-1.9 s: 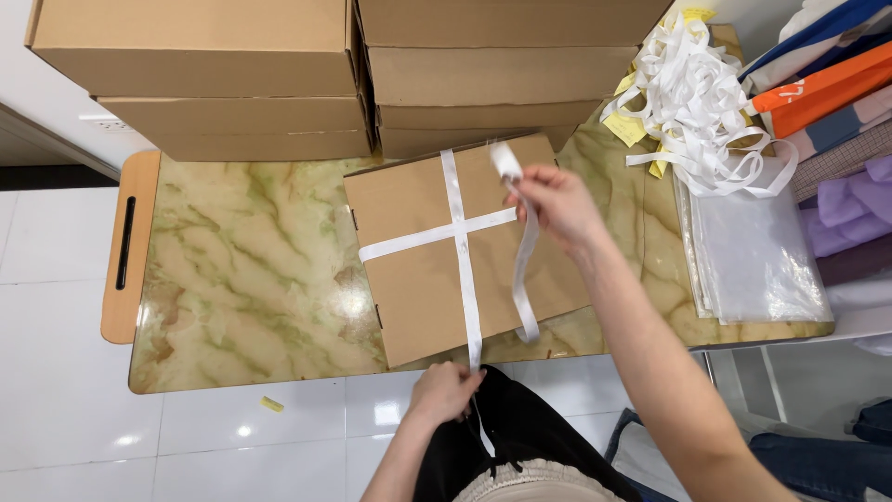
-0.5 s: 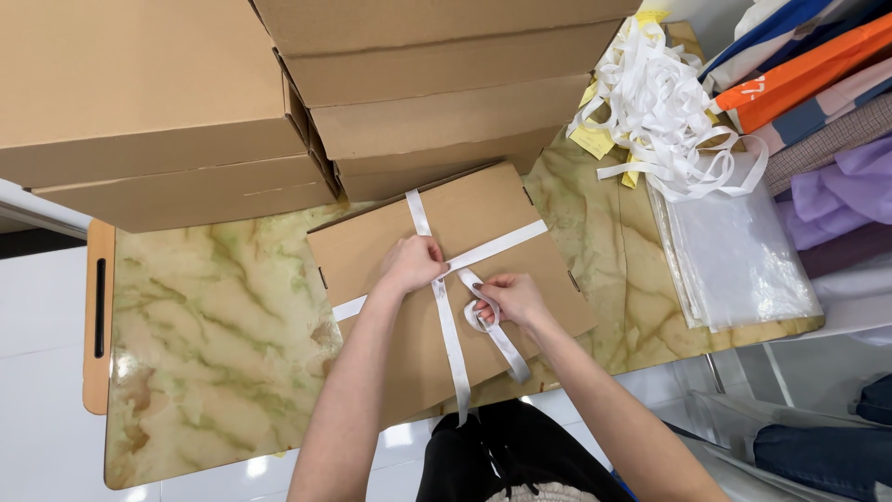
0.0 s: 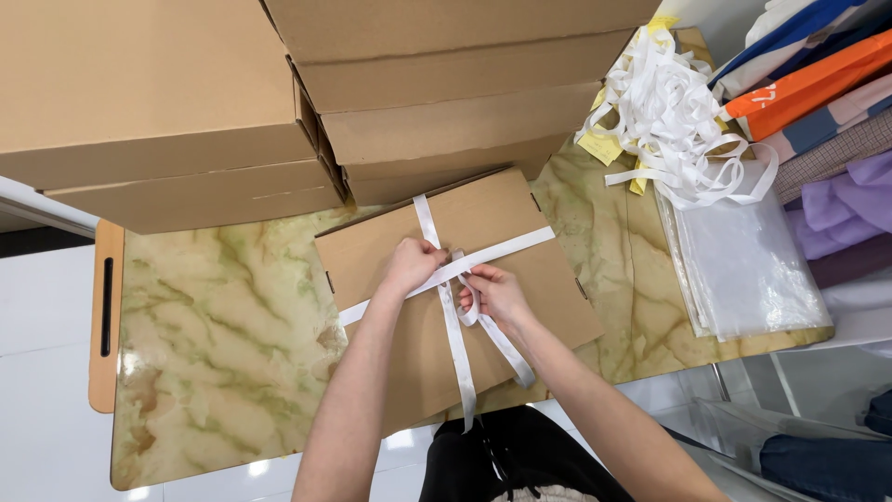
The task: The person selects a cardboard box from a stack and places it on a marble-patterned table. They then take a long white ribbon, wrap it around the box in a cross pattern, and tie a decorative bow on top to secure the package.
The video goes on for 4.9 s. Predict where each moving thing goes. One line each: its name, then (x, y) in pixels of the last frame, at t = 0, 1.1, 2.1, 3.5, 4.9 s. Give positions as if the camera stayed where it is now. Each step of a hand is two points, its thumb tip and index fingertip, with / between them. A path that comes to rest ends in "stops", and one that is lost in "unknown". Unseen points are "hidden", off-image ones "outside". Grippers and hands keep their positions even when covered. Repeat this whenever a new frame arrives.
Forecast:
long white ribbon: (445, 273) (447, 272) (446, 280) (448, 293) (461, 297)
left hand: (446, 259)/(443, 264) (452, 209)/(451, 213) (449, 327)/(425, 293) (458, 376)/(447, 381) (489, 404)/(490, 404)
right hand: (465, 276)/(464, 277) (459, 244)/(459, 230) (441, 203)/(439, 201) (440, 207)/(440, 207) (447, 206)/(445, 209)

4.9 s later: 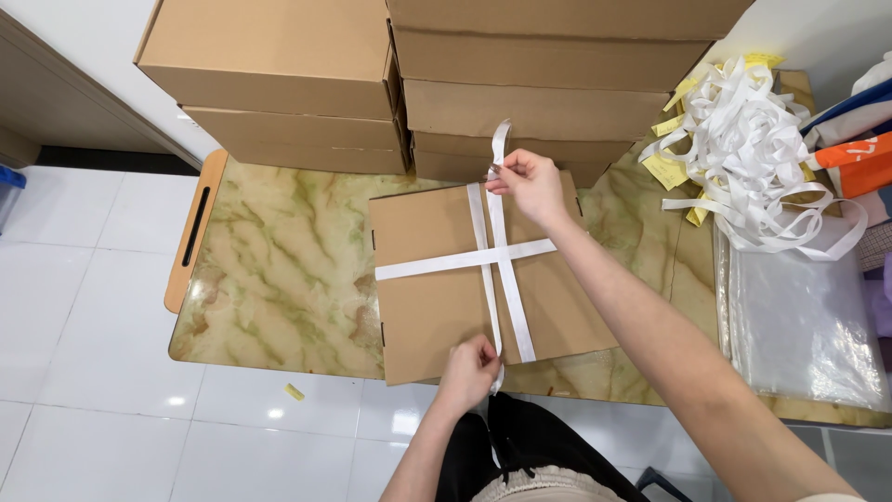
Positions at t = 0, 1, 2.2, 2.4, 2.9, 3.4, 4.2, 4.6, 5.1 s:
long white ribbon: (492, 255) (486, 253) (492, 246) (489, 245) (484, 242) (486, 248) stops
left hand: (495, 362)/(496, 363) (492, 360)/(484, 366) (485, 233)/(484, 232) (483, 232)/(482, 231) (475, 231)/(478, 224) (432, 229)/(442, 217) (461, 250)/(466, 265) (462, 251)/(460, 260) (465, 238)/(465, 234)
right hand: (499, 168)/(496, 171) (481, 164)/(482, 173) (511, 229)/(493, 205) (499, 256)/(480, 216) (489, 238)/(498, 242) (484, 252)/(489, 250) (459, 216)/(461, 217) (464, 229)/(462, 230) (468, 237)/(464, 241)

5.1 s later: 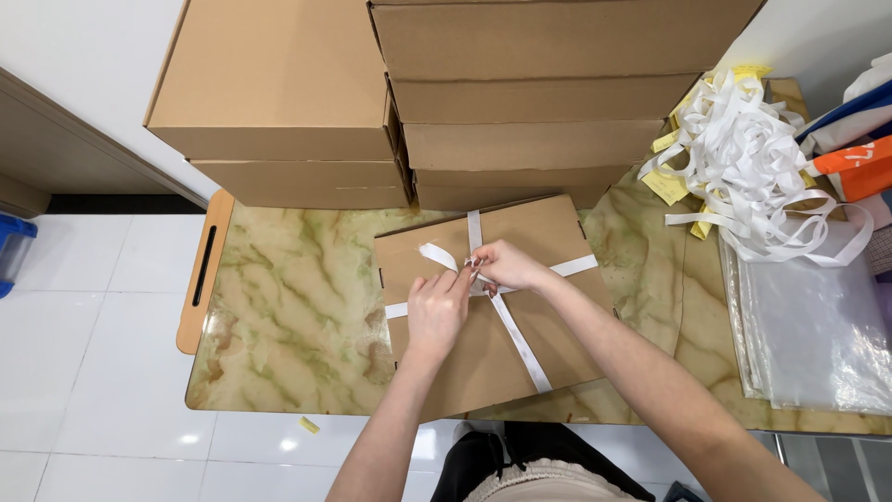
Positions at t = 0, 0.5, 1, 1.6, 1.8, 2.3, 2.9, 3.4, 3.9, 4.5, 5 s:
left hand: (469, 277)/(469, 273) (461, 280)/(465, 286) (450, 279)/(455, 292) (419, 309)/(412, 317) (420, 313)/(414, 323) (423, 314)/(420, 323) (448, 295)/(451, 294) (438, 270)/(443, 263) (428, 258)/(436, 246) (454, 276)/(462, 228) (461, 271)/(473, 267)
right hand: (472, 270)/(469, 275) (489, 274)/(489, 273) (513, 280)/(518, 292) (577, 267)/(581, 273) (578, 266)/(582, 271) (567, 243)/(573, 247) (479, 298)/(470, 284) (484, 263)/(480, 247) (464, 284)/(463, 282) (467, 274)/(467, 277) (474, 267)/(474, 268)

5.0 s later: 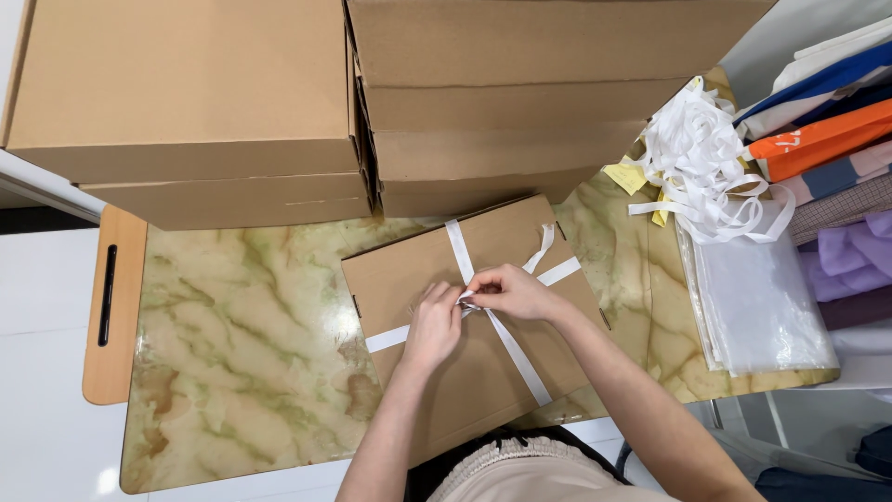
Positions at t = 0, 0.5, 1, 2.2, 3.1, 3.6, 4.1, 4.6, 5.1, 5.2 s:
left hand: (453, 305)/(466, 298) (472, 305)/(467, 312) (471, 294)/(465, 317) (473, 292)/(492, 295) (463, 290)/(478, 314) (463, 294)/(454, 311) (461, 292)/(458, 312) (472, 296)/(491, 309) (498, 284)/(495, 319) (490, 298)/(500, 302)
right hand: (473, 304)/(472, 305) (472, 301)/(465, 301) (517, 294)/(513, 283) (493, 280)/(488, 294) (496, 288)/(498, 306) (498, 295)/(495, 314) (497, 296)/(496, 314) (490, 301)/(490, 315) (485, 308)/(486, 325) (483, 308)/(488, 325)

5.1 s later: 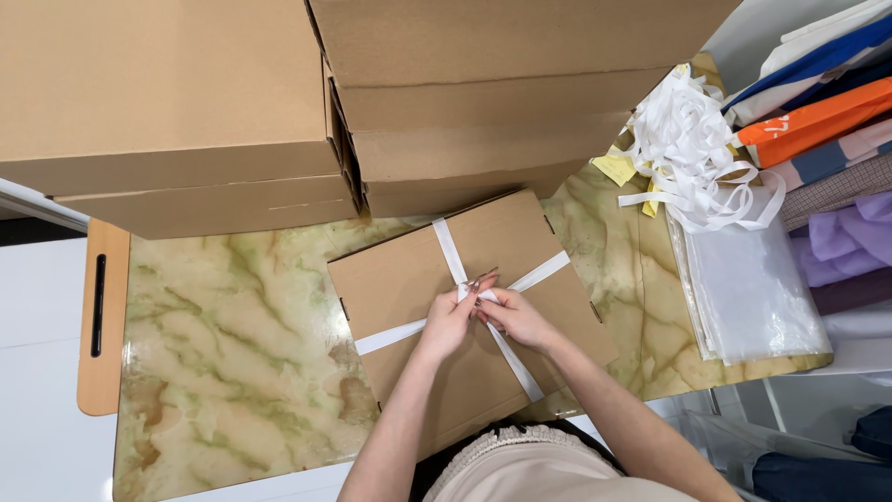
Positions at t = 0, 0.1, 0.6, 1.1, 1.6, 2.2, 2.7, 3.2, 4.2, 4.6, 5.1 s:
left hand: (487, 278)/(485, 314) (480, 293)/(490, 297) (471, 295)/(468, 297) (469, 302)/(468, 301) (463, 310)/(463, 309) (464, 313)/(473, 308) (473, 314)/(471, 319) (470, 309)/(463, 320) (448, 315)/(457, 315) (444, 320)/(449, 324) (446, 324)/(446, 320)
right hand: (476, 303)/(478, 320) (475, 303)/(480, 319) (479, 310)/(482, 287) (486, 293)/(480, 292) (480, 296)/(476, 295) (481, 298)/(475, 300) (472, 289)/(464, 281) (477, 326)/(485, 317) (504, 316)/(506, 323) (512, 320)/(513, 326) (523, 315)/(521, 309)

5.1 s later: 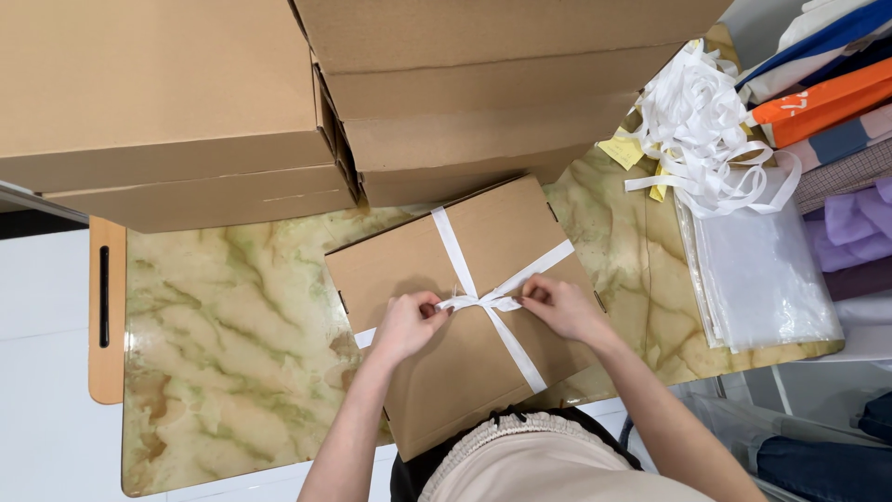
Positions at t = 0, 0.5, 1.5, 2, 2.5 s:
flat brown cardboard box: (470, 307) (470, 307) (474, 337) (362, 404) (179, 406)
long white ribbon: (479, 301) (470, 303) (476, 333) (347, 399) (159, 412)
left hand: (445, 317)/(445, 313) (417, 312)/(415, 305) (396, 441)/(370, 425) outside (46, 483)/(45, 455)
right hand: (524, 307)/(522, 300) (478, 317)/(472, 306) (585, 348)/(582, 315) (481, 423)/(491, 362) (241, 480)/(303, 412)

